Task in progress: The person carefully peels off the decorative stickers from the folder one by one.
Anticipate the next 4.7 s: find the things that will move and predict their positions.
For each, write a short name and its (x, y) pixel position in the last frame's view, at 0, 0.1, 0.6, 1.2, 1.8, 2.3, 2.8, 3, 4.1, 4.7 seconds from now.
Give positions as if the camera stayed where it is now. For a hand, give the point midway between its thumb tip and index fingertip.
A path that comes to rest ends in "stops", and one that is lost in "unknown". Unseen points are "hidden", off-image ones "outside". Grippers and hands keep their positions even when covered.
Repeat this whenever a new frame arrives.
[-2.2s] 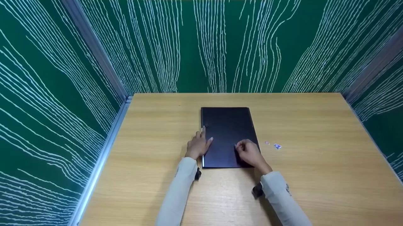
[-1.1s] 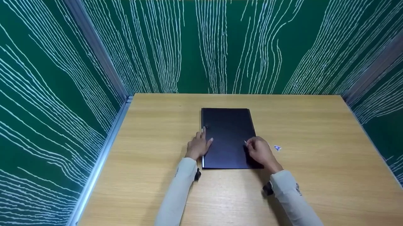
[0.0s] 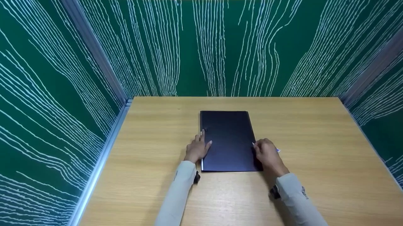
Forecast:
small pink and white sticker: (253, 144) (254, 144) hidden hidden (262, 147) stops
right hand: (263, 146) (263, 145) (267, 146) (270, 146) (272, 146) stops

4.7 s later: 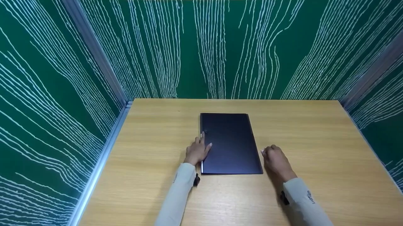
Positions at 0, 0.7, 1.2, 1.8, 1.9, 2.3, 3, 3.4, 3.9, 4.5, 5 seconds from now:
right hand: (273, 152) (274, 154) (275, 155) (277, 157) (276, 157) (277, 157) (277, 160) (276, 160) (271, 160) stops

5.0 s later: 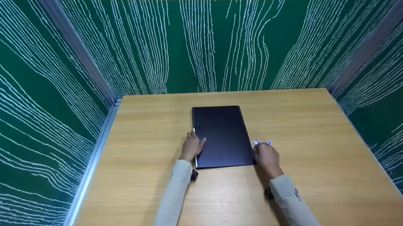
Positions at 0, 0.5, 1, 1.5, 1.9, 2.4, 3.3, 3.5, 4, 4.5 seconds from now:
left hand: (207, 133) (207, 133) (207, 131) (207, 131) (207, 131) (207, 130) (205, 124) (204, 122) (203, 119) (205, 115)
right hand: (264, 151) (263, 150) (264, 151) (263, 150) (265, 152) (265, 152) (264, 149) (263, 148) (261, 142) (258, 139)

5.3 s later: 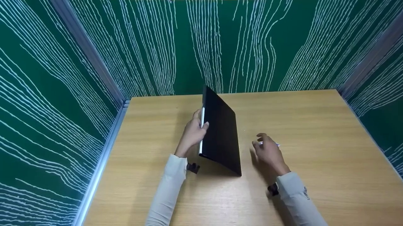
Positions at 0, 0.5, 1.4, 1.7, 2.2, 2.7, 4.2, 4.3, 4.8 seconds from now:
black folder: (220, 132) (218, 131) (216, 128) (215, 127) (215, 125) (215, 123) (221, 127) stops
left hand: (213, 114) (213, 111) (217, 108) (218, 107) (220, 106) (225, 107) (238, 114) stops
right hand: (263, 137) (261, 137) (260, 133) (259, 132) (257, 129) (255, 123) (252, 108) (251, 108) (249, 104)

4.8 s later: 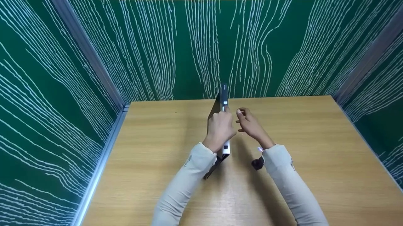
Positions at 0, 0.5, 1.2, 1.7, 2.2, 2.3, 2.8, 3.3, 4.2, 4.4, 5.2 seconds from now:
black folder: (219, 132) (221, 132) (223, 132) (224, 135) (223, 136) (223, 136) (225, 136) (225, 137) (215, 144) (218, 143) (222, 143)
left hand: (237, 118) (245, 119) (247, 119) (249, 122) (251, 123) (250, 123) (248, 124) (243, 124) (225, 125) (221, 127) (214, 137)
right hand: (246, 109) (245, 105) (241, 108) (243, 114) (246, 114) (247, 114) (251, 114) (252, 114) (249, 130) (252, 130) (257, 130)

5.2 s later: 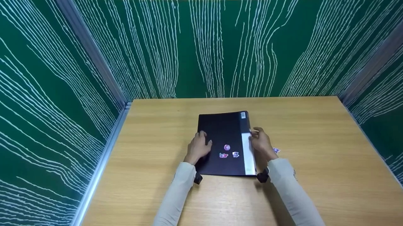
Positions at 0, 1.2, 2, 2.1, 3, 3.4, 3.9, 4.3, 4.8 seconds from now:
right hand: (260, 130) (260, 134) (256, 141) (255, 142) (249, 150) stops

